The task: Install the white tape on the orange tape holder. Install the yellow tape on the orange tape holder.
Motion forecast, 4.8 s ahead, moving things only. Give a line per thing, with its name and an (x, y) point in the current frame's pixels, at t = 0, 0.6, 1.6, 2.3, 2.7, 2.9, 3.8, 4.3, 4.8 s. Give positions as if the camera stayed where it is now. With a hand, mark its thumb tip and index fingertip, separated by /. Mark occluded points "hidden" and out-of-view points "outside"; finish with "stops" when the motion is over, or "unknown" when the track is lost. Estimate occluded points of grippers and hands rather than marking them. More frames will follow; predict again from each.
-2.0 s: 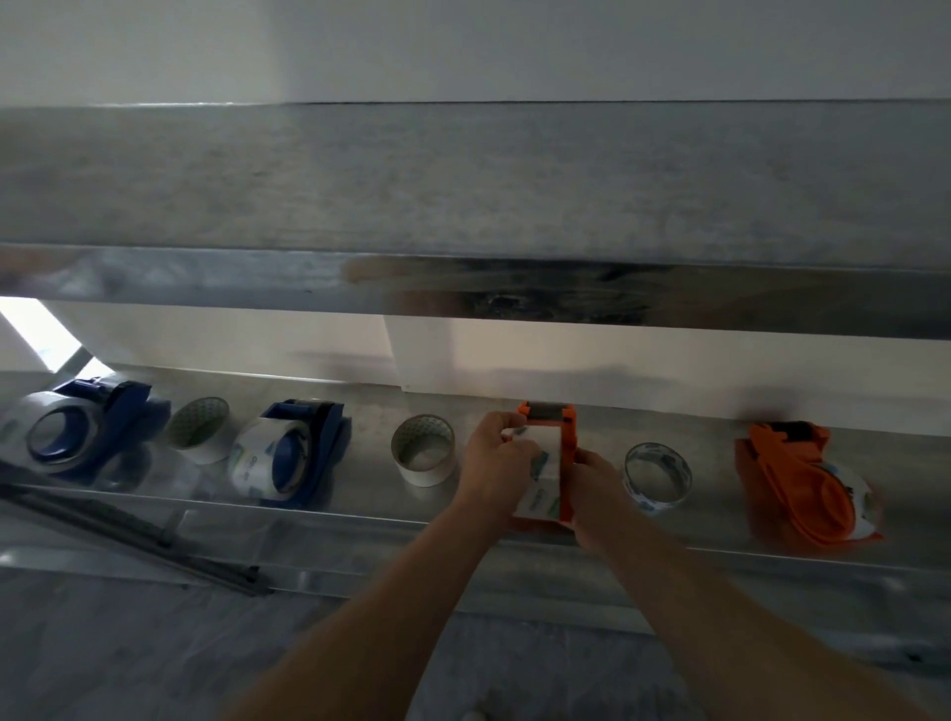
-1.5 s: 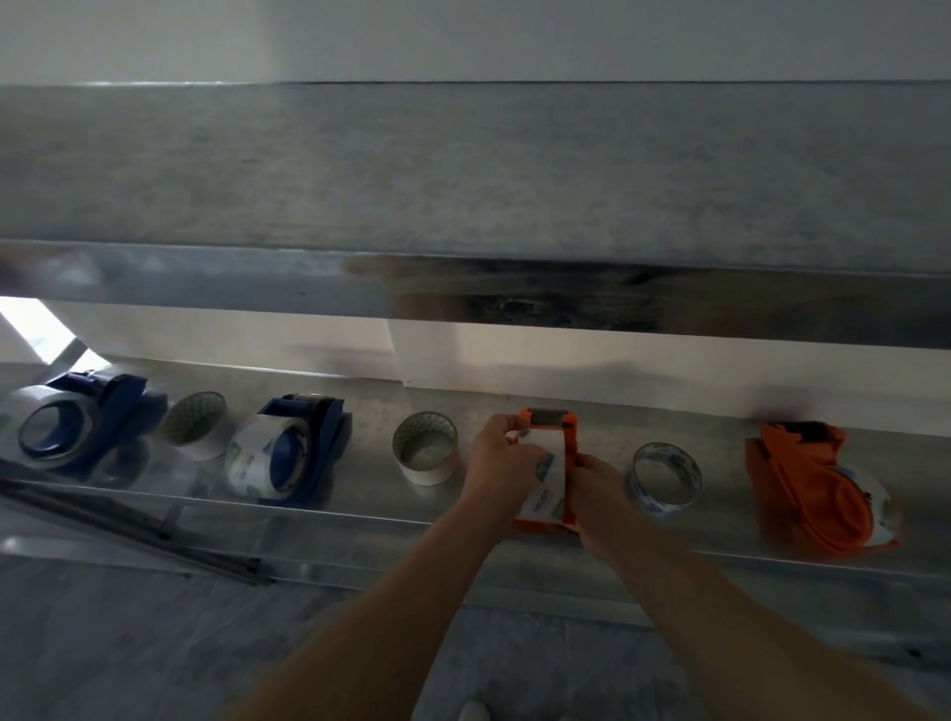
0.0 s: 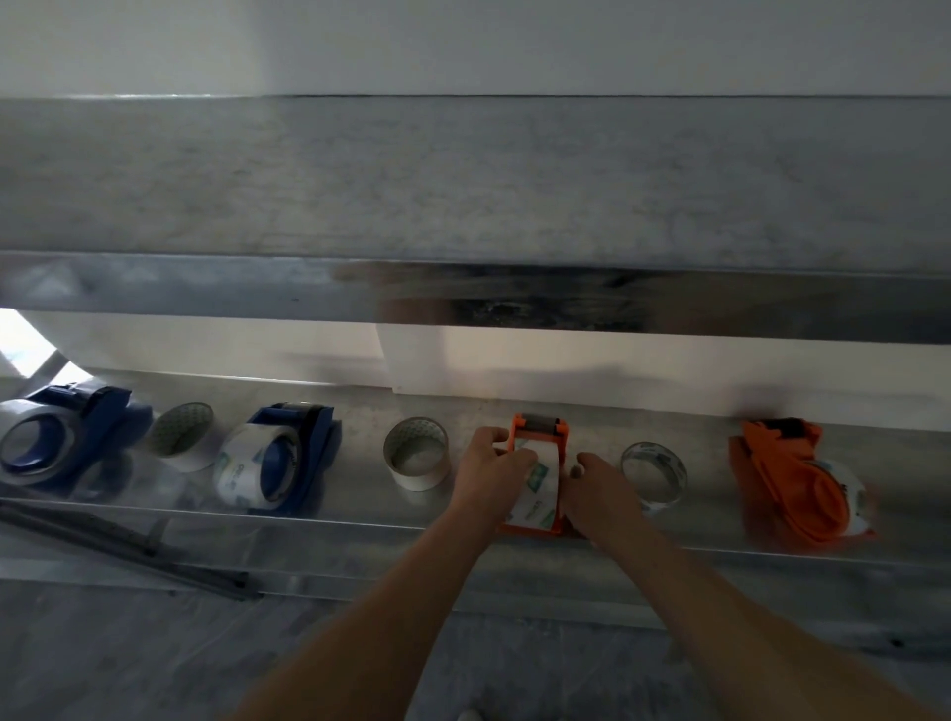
orange tape dispenser with black roller: (798, 480) (798, 480) (798, 480) (798, 480) (798, 480) (798, 480) (844, 491) (859, 491) (841, 484)
thin nearly empty tape roll: (846, 495) (846, 495) (846, 495) (846, 495) (846, 495) (846, 495) (845, 501) (857, 503) (940, 473)
left hand: (527, 453)/(513, 433) (531, 456)/(515, 433) (597, 456)/(571, 413) (825, 549)/(778, 496) (846, 523)/(798, 480) (842, 515)/(807, 488) (849, 500)/(877, 511) (861, 507)/(894, 524) (855, 479)/(871, 503)
right hand: (564, 467)/(567, 480) (568, 465)/(594, 455) (636, 485)/(647, 469) (852, 541)/(835, 529) (939, 510)/(923, 498) (947, 509)/(939, 494) (874, 501)/(883, 539) (877, 503)/(889, 522) (946, 478)/outside

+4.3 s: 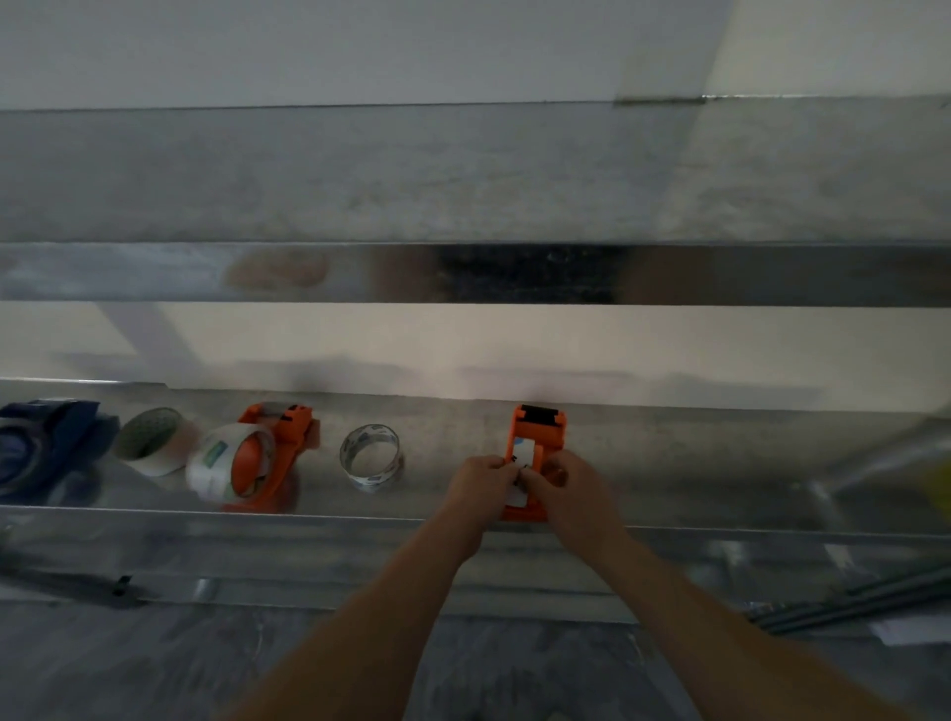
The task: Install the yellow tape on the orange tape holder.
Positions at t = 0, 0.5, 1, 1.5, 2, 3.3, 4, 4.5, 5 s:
orange tape dispenser with black roller: (533, 459) (520, 454) (512, 457) (522, 458) stops
thin nearly empty tape roll: (522, 470) (594, 440) (591, 462) (594, 463) (589, 464) stops
yellow tape roll: (941, 488) (941, 488) (941, 488) (941, 488) (941, 488) (941, 488) (941, 488) (941, 488) outside
left hand: (517, 472)/(529, 485) (516, 448)/(520, 468) (501, 450)/(503, 474) (499, 446)/(495, 457) (518, 421)/(505, 403) (891, 563)/(852, 521) outside outside/(943, 449) outside/(925, 427)
right hand: (521, 468)/(535, 484) (584, 443)/(585, 465) (587, 484)/(584, 476) (577, 478)/(579, 487) (573, 447)/(578, 443) outside outside outside outside

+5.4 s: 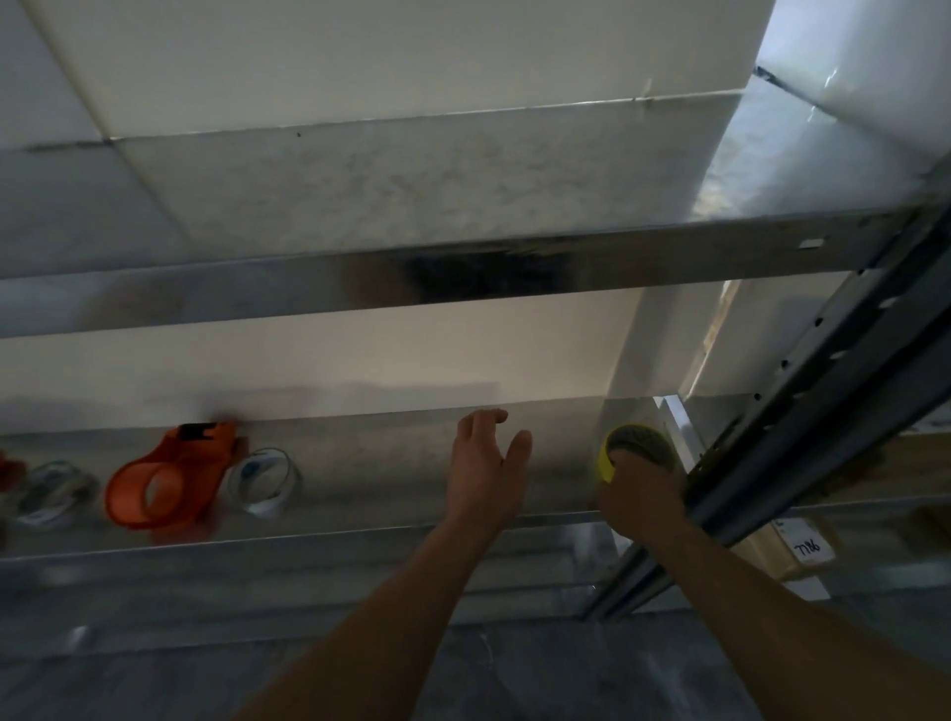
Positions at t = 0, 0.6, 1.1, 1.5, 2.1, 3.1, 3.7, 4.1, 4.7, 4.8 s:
orange tape dispenser with black roller: (169, 479) (169, 479) (169, 479) (169, 479) (169, 479) (169, 479) (169, 479) (156, 485) (140, 486) (142, 485)
yellow tape roll: (635, 455) (520, 411) (471, 419) (416, 426) (369, 450) (246, 451) (226, 466) (230, 488) (215, 474) (203, 463)
left hand: (521, 432)/(504, 414) (479, 417)/(473, 401) (433, 433)/(441, 424) (367, 429)/(380, 427) (308, 454)/(328, 446) (102, 454)/(122, 448) (110, 483)/(123, 462) (120, 474)/(133, 461) (110, 442)/(117, 440) (108, 442)/(119, 440)
right hand: (604, 487)/(613, 469) (526, 399)/(518, 397) (463, 415)/(455, 399) (382, 441)/(370, 428) (318, 464)/(323, 456) (197, 440)/(170, 454) (167, 458)/(131, 473) (169, 477)/(158, 479) (154, 469)/(136, 466) (139, 454)/(120, 452)

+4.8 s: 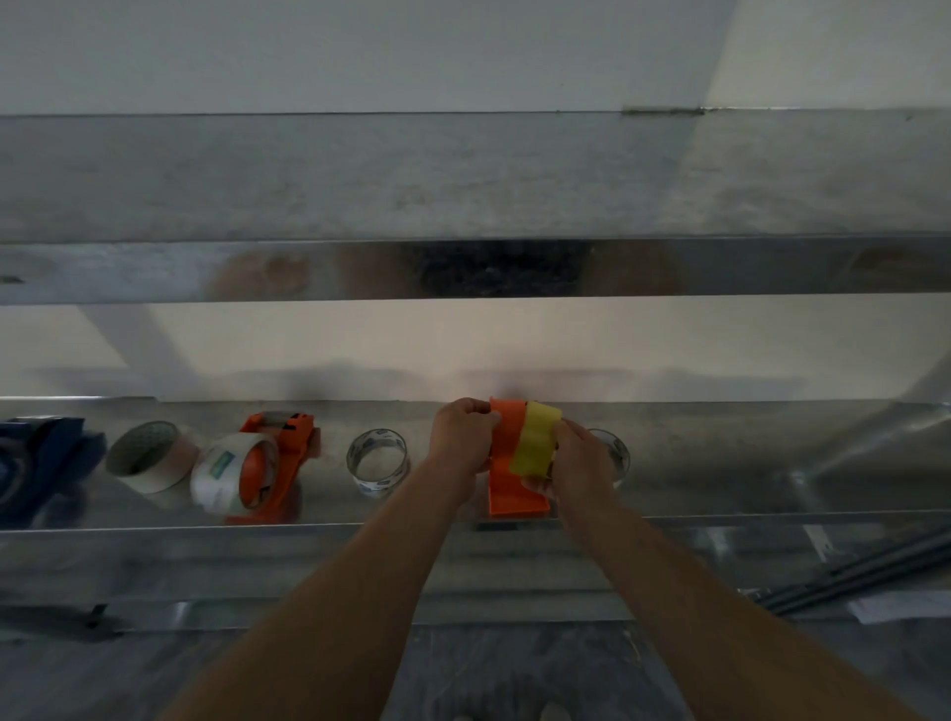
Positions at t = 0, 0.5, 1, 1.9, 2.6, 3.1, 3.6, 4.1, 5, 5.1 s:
yellow tape roll: (536, 440) (515, 433) (514, 463) (514, 459) (516, 459) (515, 458) (517, 458) (518, 456) (507, 457) (496, 458)
left hand: (494, 412)/(498, 411) (504, 416)/(513, 425) (502, 470)/(506, 478) (506, 435)/(513, 459) (511, 449)/(518, 472) (504, 435)/(511, 470) (508, 457)/(516, 467) (514, 461)/(516, 470) (504, 461)/(512, 465) (490, 463)/(502, 461)
right hand: (549, 426)/(543, 422) (533, 401)/(509, 418) (544, 443)/(519, 458) (525, 435)/(514, 462) (522, 441)/(514, 470) (512, 445)/(505, 469) (526, 427)/(520, 468) (520, 431)/(516, 475) (540, 426)/(521, 454) (550, 426)/(525, 443)

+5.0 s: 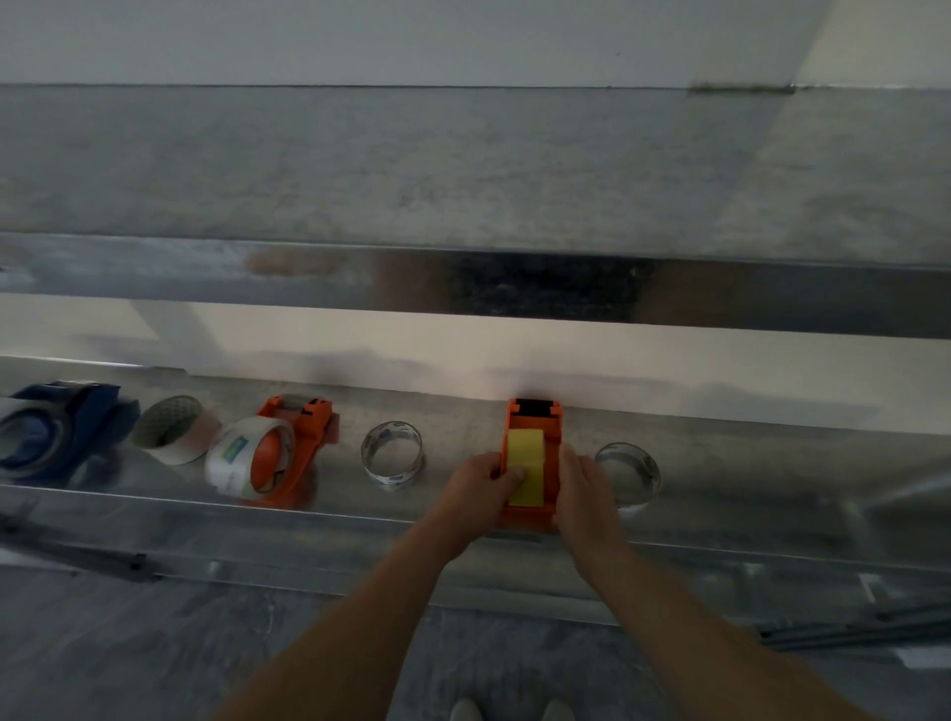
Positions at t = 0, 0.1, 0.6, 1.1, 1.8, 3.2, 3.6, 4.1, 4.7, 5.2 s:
orange tape dispenser with black roller: (533, 461) (531, 462) (521, 438) (496, 491) (502, 493) (507, 489) (505, 486) (509, 466) (506, 465) (502, 477)
yellow tape roll: (525, 467) (513, 466) (478, 452) (482, 456) (487, 459) (496, 454) (494, 451) hidden hidden hidden
left hand: (521, 470)/(530, 476) (506, 471)/(519, 470) (441, 443)/(454, 454) (468, 438)/(474, 451) (478, 442)/(475, 445) (491, 446)/(486, 450) (489, 450)/(482, 455) (483, 382)/(485, 393) (460, 352)/(460, 363) (469, 343)/(472, 354)
right hand: (563, 438)/(540, 465) (575, 437)/(546, 454) (534, 450)/(500, 438) (492, 531)/(496, 483) (508, 534)/(508, 491) (494, 533)/(505, 481) (501, 532)/(501, 478) (512, 507)/(510, 480) (493, 485)/(498, 456) (488, 485)/(495, 469)

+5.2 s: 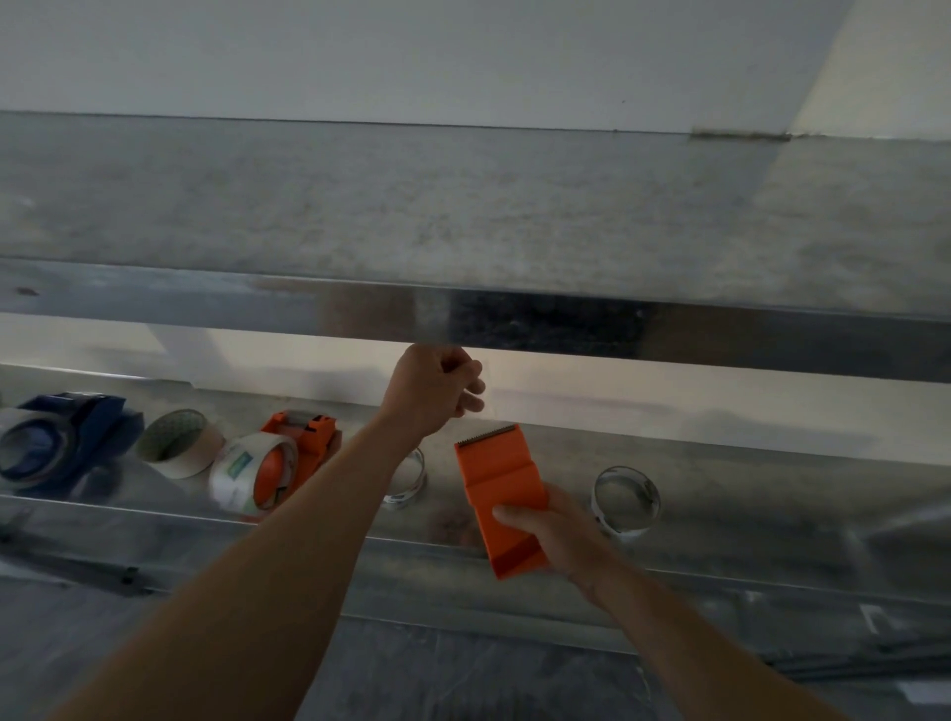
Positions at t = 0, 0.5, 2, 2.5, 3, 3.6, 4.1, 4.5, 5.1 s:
orange tape dispenser with black roller: (504, 500) (504, 500) (508, 489) (517, 469) (514, 459) (511, 457) (504, 452) (504, 453) (519, 471)
yellow tape roll: hidden hidden hidden (482, 530) (484, 490) (486, 485) (490, 488) (486, 486) (495, 490)
left hand: (474, 366)/(477, 377) (457, 366)/(461, 377) (497, 395)/(489, 406) (522, 439)/(506, 436) (460, 410)/(456, 395) (480, 435)/(499, 456) (478, 434)/(490, 450) (481, 427)/(477, 443) (477, 479)/(489, 455)
right hand: (491, 508)/(497, 491) (493, 512)/(497, 493) (491, 489)/(498, 489) (518, 436)/(502, 450) (530, 423)/(508, 446) (528, 419)/(511, 437) (537, 411)/(527, 421) (510, 434)/(503, 453) (518, 478)/(511, 464)

